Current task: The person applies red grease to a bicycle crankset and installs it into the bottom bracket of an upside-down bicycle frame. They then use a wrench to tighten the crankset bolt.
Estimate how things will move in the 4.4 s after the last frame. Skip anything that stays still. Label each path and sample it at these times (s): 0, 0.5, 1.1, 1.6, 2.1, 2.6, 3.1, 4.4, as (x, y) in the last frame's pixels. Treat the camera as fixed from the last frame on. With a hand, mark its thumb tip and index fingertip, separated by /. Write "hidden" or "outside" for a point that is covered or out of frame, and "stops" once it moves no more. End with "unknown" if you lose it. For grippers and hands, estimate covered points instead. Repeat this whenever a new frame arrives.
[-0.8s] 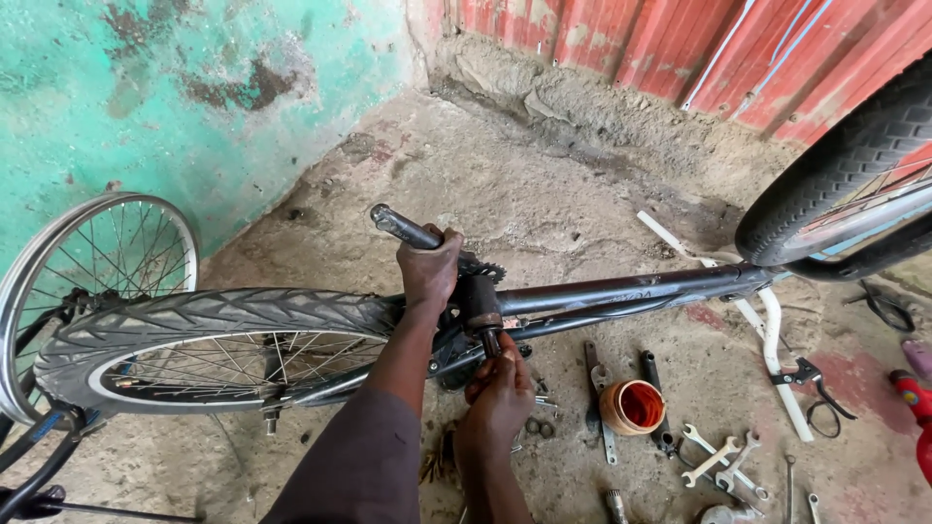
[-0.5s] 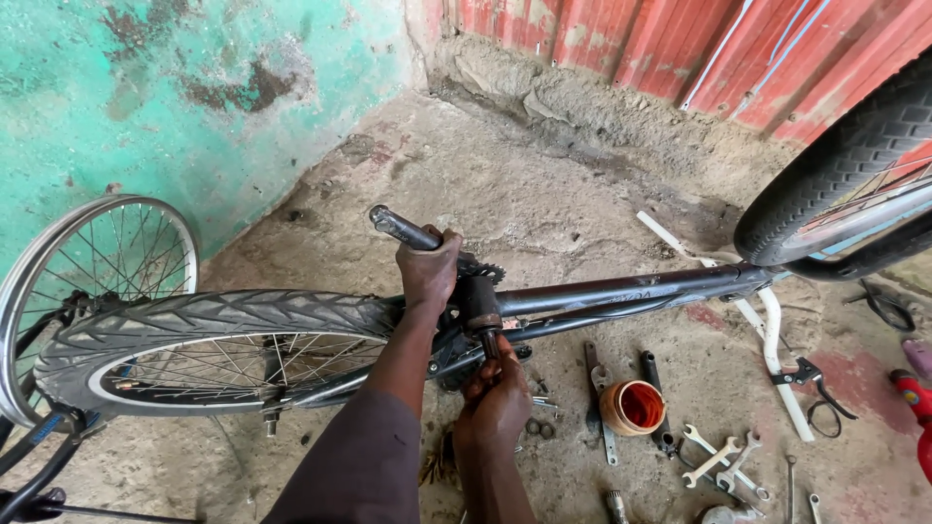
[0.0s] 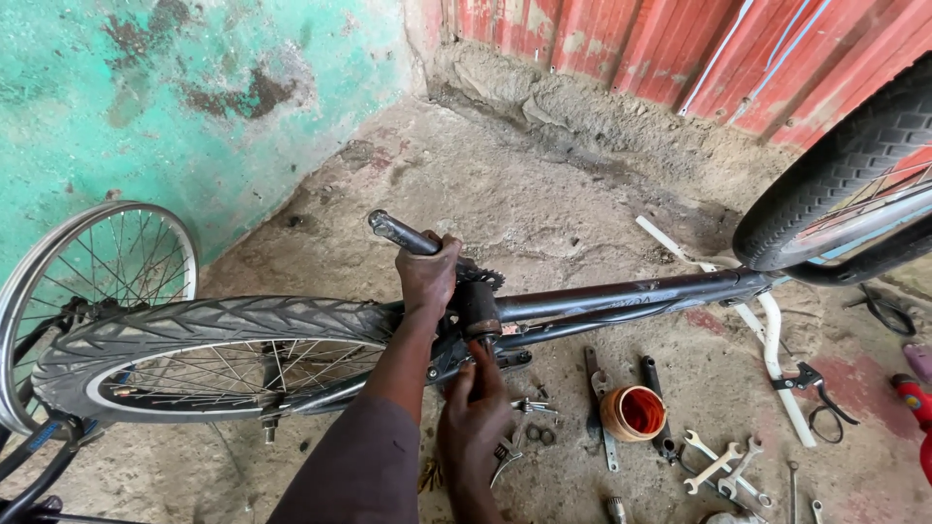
right hand: (464, 369)/(475, 346) (505, 364)/(500, 342) (447, 376)/(467, 353) (500, 361)/(500, 337) (449, 389)/(475, 365) (507, 367)/(498, 342) (460, 360)/(458, 341) (451, 373)/(474, 356)

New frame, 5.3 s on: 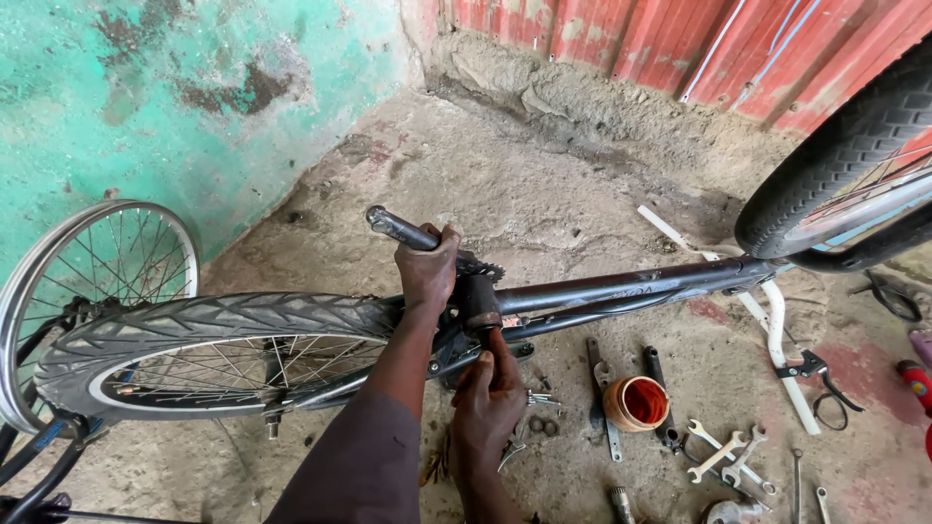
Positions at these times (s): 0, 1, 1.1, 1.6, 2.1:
right hand: (482, 355)/(495, 328) (506, 355)/(499, 334) (500, 354)/(496, 333) (463, 375)/(473, 351) (452, 367)/(481, 332)

